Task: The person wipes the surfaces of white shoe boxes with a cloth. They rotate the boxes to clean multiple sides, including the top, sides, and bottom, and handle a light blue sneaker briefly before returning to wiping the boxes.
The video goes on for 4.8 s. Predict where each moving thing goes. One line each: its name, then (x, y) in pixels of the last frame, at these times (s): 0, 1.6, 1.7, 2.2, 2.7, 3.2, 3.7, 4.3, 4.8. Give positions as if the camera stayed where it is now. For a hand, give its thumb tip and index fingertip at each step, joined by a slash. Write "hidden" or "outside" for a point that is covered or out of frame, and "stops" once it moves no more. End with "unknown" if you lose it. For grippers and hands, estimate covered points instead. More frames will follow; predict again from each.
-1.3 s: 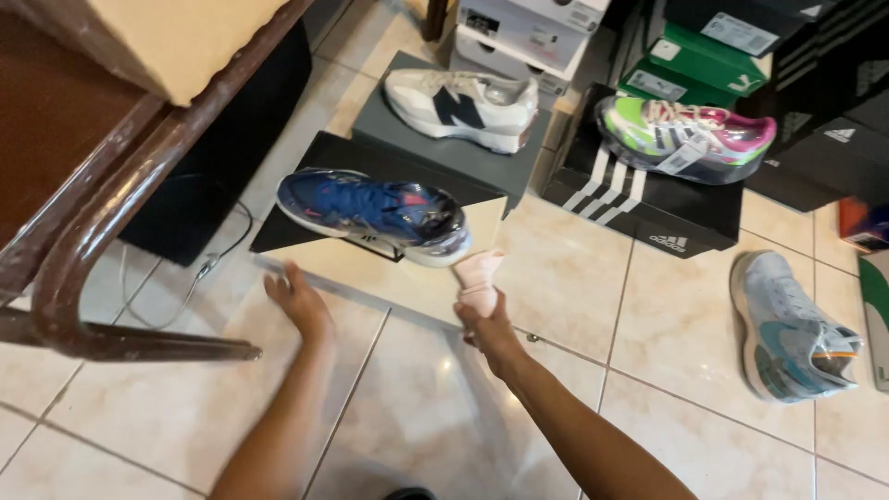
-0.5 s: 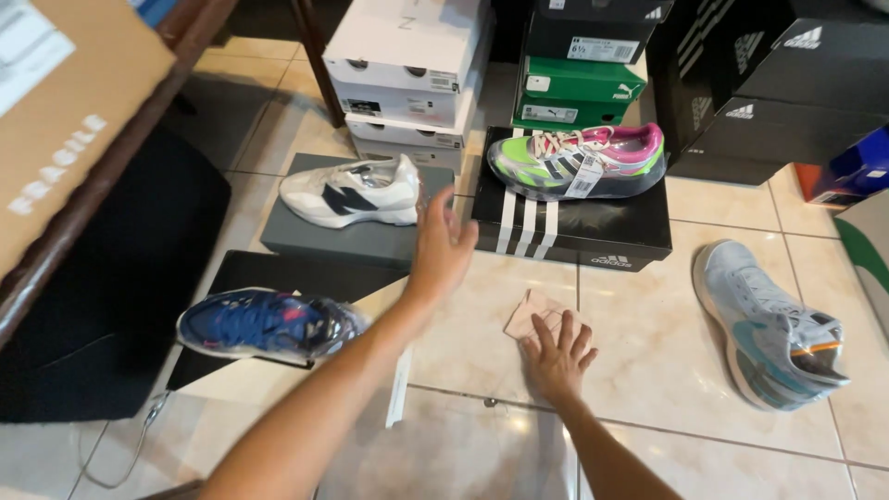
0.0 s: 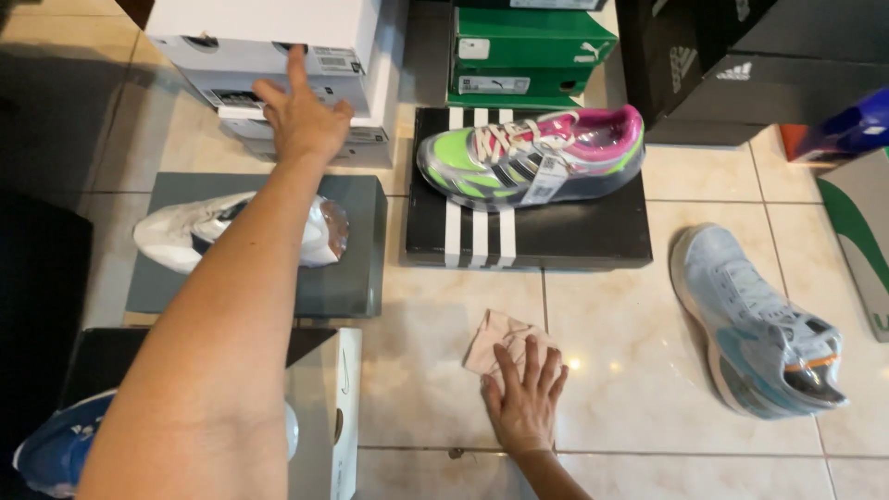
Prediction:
pale pink cloth: (506, 346) (583, 420) (646, 452) outside outside (649, 369) (549, 335) (435, 343) (671, 348)
white NXXT shoe box: (267, 31) (431, 254) (512, 345) (551, 415) (545, 368) (555, 364) (554, 360) (557, 353) (544, 350)
left hand: (340, 109)/(294, 46) (202, 470)/(153, 352) outside outside (427, 496)/(399, 443) (421, 471)/(408, 418) (411, 459)/(399, 409) (404, 447)/(398, 399) (400, 449)/(392, 402)
right hand: (485, 381)/(500, 347) (605, 434)/(598, 419) (667, 466)/(660, 451) outside outside/(444, 486) (613, 359)/(672, 330) (522, 349)/(518, 318) (413, 363)/(407, 322) (657, 321)/(683, 301)

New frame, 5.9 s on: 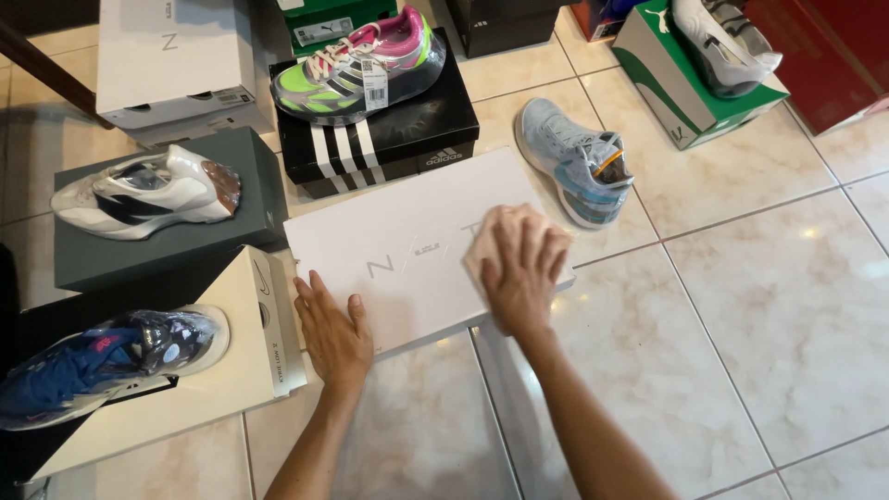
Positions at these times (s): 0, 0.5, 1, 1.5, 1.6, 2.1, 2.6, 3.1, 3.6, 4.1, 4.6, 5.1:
pale pink cloth: (511, 243) (496, 235) (497, 208) (374, 245) (355, 250) (518, 204) (353, 245) (421, 212) (520, 198) (375, 240) (536, 284) (363, 279)
white NXXT shoe box: (425, 257) (442, 257) (446, 268) (448, 267) (446, 263) (442, 267) (452, 269) (457, 267) (453, 267) (448, 272) (452, 273) (457, 272)
left hand: (355, 296)/(315, 272) (379, 303)/(316, 281) (380, 308)/(321, 284) (378, 311)/(320, 286) (378, 313)/(319, 288) (372, 312)/(316, 286) (366, 315)/(317, 290) (364, 315)/(321, 291) (358, 315)/(323, 287) (336, 320)/(304, 294) (346, 311)/(321, 291) (353, 311)/(321, 291)
right hand: (480, 265)/(493, 226) (461, 249)/(488, 214) (463, 216)/(473, 179) (360, 270)/(356, 229) (344, 290)/(330, 250) (478, 196)/(498, 167) (334, 272)/(325, 235) (399, 240)/(405, 197) (490, 199)/(515, 166) (355, 262)/(357, 218) (549, 339)/(513, 303) (373, 333)/(342, 294)

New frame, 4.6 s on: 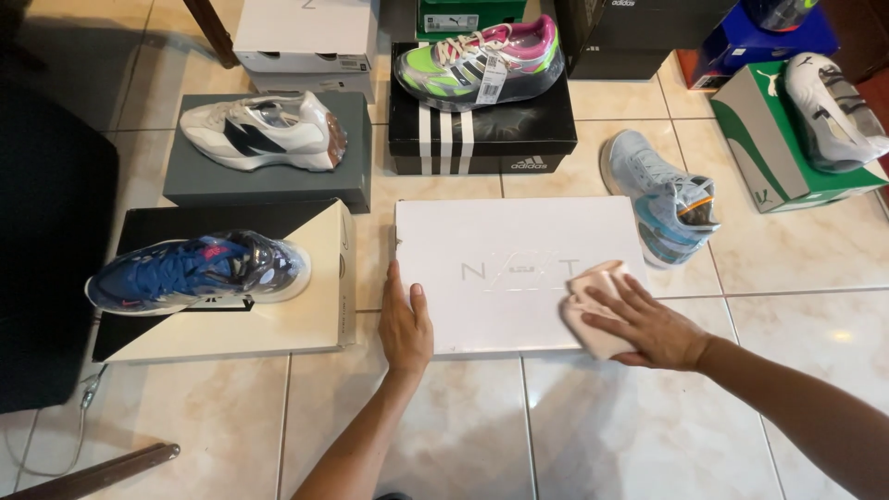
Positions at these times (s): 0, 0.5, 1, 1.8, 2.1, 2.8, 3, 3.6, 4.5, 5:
pale pink cloth: (600, 306) (434, 261) (586, 208) (479, 260) (634, 282) (694, 250) (689, 233) (678, 176) (482, 161) (604, 162)
white NXXT shoe box: (522, 275) (526, 275) (521, 274) (528, 274) (525, 273) (542, 254) (534, 246) (532, 189) (537, 184) (530, 179)
left hand: (417, 286)/(394, 262) (421, 288)/(393, 262) (427, 286)/(397, 260) (411, 287)/(380, 263) (420, 285)/(390, 277) (418, 284)/(405, 289) (447, 305)/(395, 274) (422, 244)/(404, 139) (409, 227)/(404, 133) (412, 231)/(401, 139)
right hand: (601, 361)/(573, 318) (430, 313)/(411, 270) (545, 221)/(566, 186) (473, 299)/(459, 258) (611, 279)/(640, 241) (703, 200)/(686, 218) (674, 176)/(690, 167) (659, 169)/(687, 134) (452, 190)/(456, 150) (611, 155)/(613, 132)

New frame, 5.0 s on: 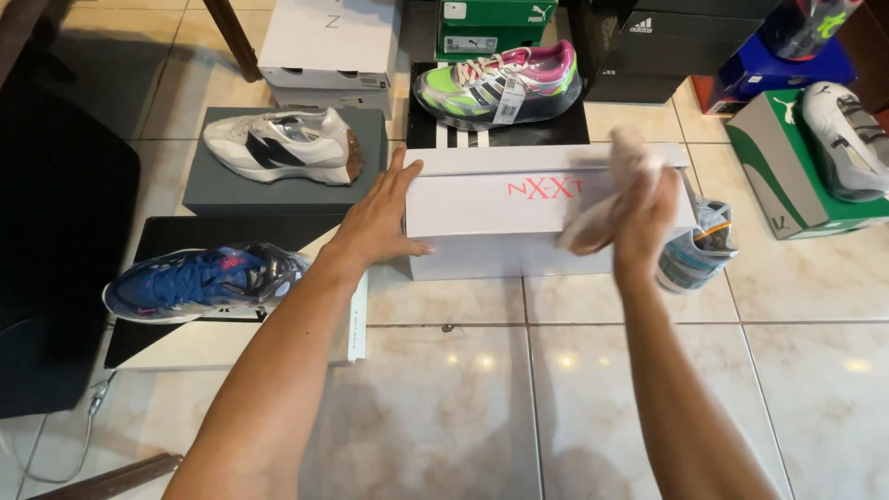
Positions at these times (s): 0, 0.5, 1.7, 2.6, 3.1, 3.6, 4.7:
pale pink cloth: (618, 194) (489, 181) (478, 190) (480, 188) (655, 178) (484, 192) (850, 162)
left hand: (427, 255)/(420, 167) (428, 259)/(406, 155) (435, 249)/(395, 204) (399, 175)/(399, 153) (442, 179)/(415, 158) (426, 182)/(419, 159) (590, 258)/(617, 137)
right hand: (625, 188)/(627, 165) (435, 184)/(439, 152) (421, 204)/(428, 164) (426, 199)/(432, 161) (598, 178)/(617, 149) (433, 209)/(434, 167) (847, 149)/(866, 133)

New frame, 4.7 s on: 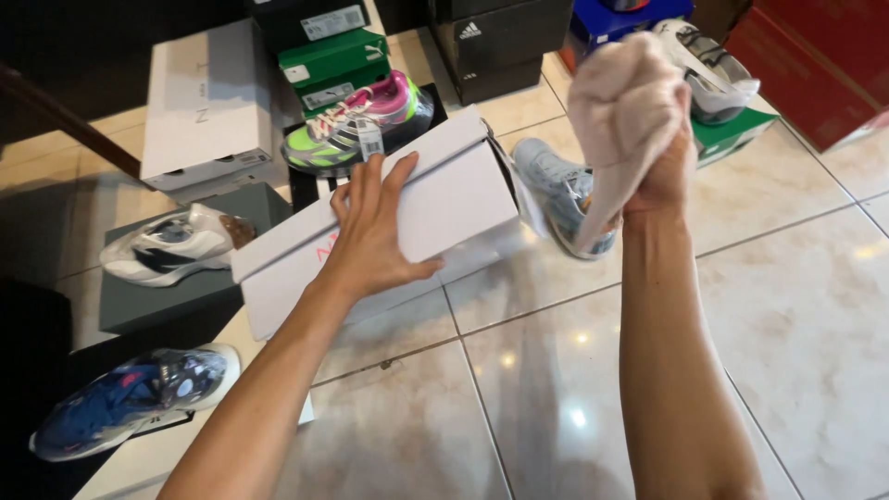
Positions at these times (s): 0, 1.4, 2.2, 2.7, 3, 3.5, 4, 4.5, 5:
pale pink cloth: (625, 118) (504, 189) (410, 151) (275, 287) (448, 229) (421, 224) (465, 316) (500, 273) (299, 310)
white NXXT shoe box: (382, 229) (402, 250) (375, 280) (317, 311) (301, 312) (291, 306) (333, 276) (311, 263) (307, 305)
left hand: (440, 272)/(414, 159) (375, 333)/(270, 143) (358, 365)/(285, 224) (234, 445)/(134, 341) (236, 428)/(129, 309) (233, 412)/(125, 303) (285, 351)/(171, 251) (210, 282)/(177, 259) (180, 291)/(163, 287)
right hand: (619, 108)/(626, 89) (492, 154)/(500, 130) (428, 189)/(414, 141) (252, 329)/(227, 265) (412, 233)/(417, 208) (430, 230)/(417, 219) (477, 253)/(453, 262) (527, 258)/(519, 252) (295, 341)/(280, 297)

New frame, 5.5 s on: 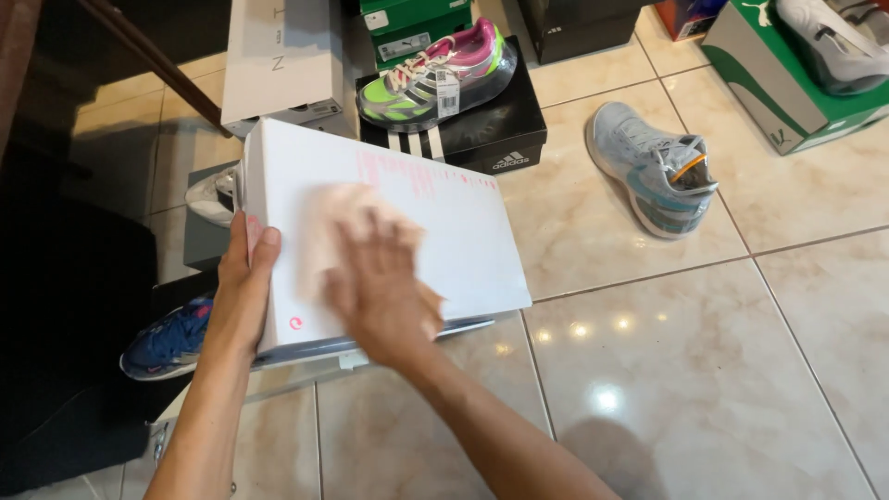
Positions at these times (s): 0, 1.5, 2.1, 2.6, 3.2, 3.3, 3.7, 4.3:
pale pink cloth: (358, 250) (558, 249) (406, 240) (558, 211) (563, 236) (567, 248) (411, 301) (637, 223)
white NXXT shoe box: (382, 239) (412, 282) (475, 286) (472, 282) (468, 289) (471, 287) (472, 287) (492, 265)
left hand: (274, 227)/(243, 215) (315, 359)/(268, 266) (388, 337)/(354, 295) (367, 316)/(358, 292) (360, 314)/(358, 300) (362, 313)/(361, 300) (358, 316)/(359, 302) (401, 333)/(331, 274)
right hand: (340, 271)/(349, 222) (549, 194)/(585, 199) (373, 250)/(369, 214) (516, 213)/(547, 182) (520, 245)/(546, 208) (524, 245)/(558, 212) (390, 328)/(389, 285) (634, 177)/(655, 183)

